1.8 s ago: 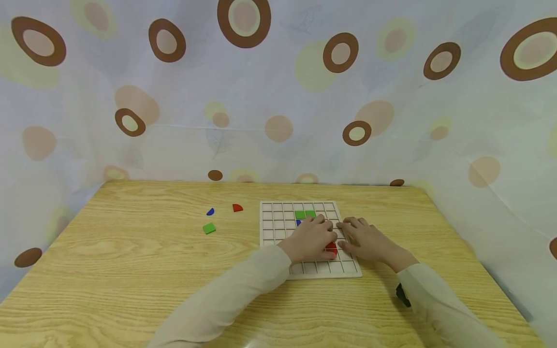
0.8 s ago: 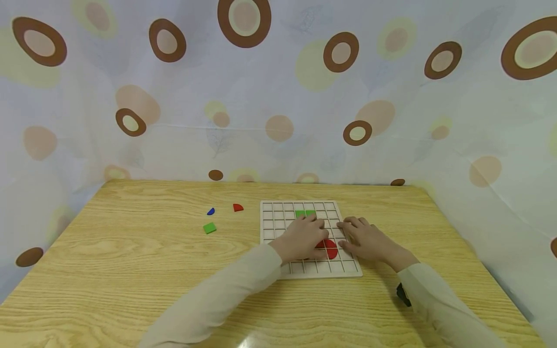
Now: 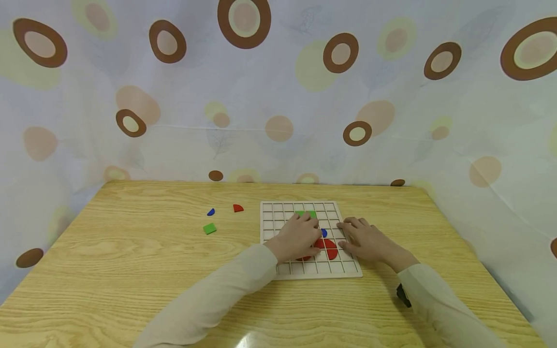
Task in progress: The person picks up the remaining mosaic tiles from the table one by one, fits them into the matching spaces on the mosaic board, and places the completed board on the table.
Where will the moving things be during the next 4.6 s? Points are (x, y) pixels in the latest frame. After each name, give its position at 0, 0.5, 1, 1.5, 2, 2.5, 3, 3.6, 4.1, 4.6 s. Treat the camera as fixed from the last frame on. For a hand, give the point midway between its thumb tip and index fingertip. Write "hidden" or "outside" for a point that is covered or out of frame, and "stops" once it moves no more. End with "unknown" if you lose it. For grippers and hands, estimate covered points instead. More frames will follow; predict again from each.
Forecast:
left hand: (323, 242) (319, 238) (303, 227) (278, 214) (259, 207) (250, 206) (246, 207) (243, 210) stops

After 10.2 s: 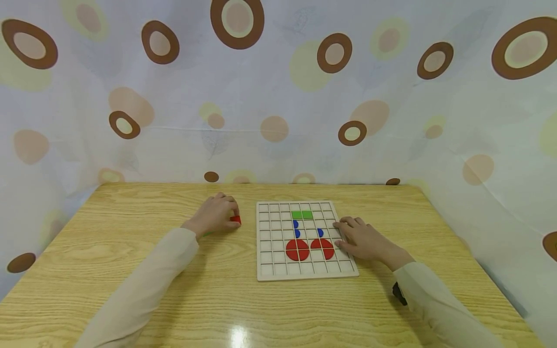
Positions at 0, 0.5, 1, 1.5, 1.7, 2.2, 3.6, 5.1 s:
red quarter-circle tile: (236, 218) (244, 220) (256, 225) (276, 238) (285, 242) (297, 246) (316, 251) (316, 251)
left hand: (247, 220) (255, 221) (266, 227) (285, 238) (293, 242) (308, 245) (325, 250) (327, 250)

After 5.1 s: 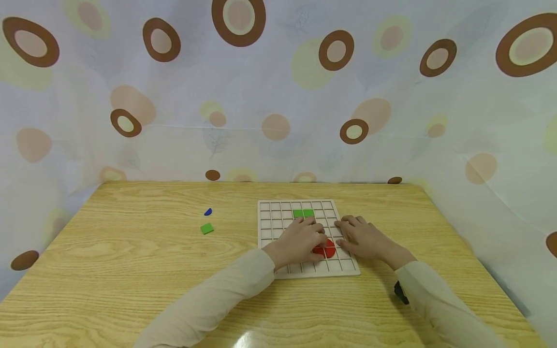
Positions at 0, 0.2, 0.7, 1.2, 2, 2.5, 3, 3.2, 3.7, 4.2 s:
left hand: (329, 249) (328, 249) (327, 246) (318, 241) (288, 230) (262, 218) (237, 211) (231, 209) (221, 208) (219, 210)

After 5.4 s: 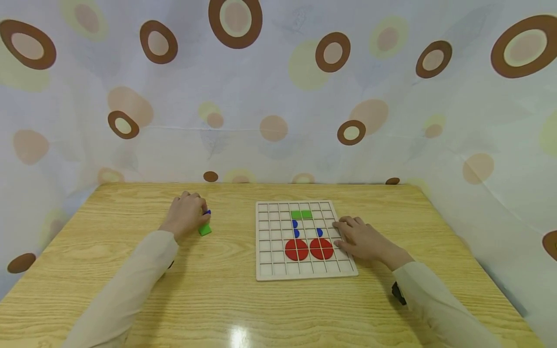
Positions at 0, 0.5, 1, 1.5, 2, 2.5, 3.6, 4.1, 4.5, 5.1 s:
blue semicircle tile: (207, 213) (210, 211) (218, 210) (232, 213) (249, 218) (267, 220) (302, 221) (312, 218) (315, 218) (317, 218)
left hand: (218, 213) (220, 212) (228, 212) (241, 213) (258, 217) (275, 220) (308, 220) (318, 219) stops

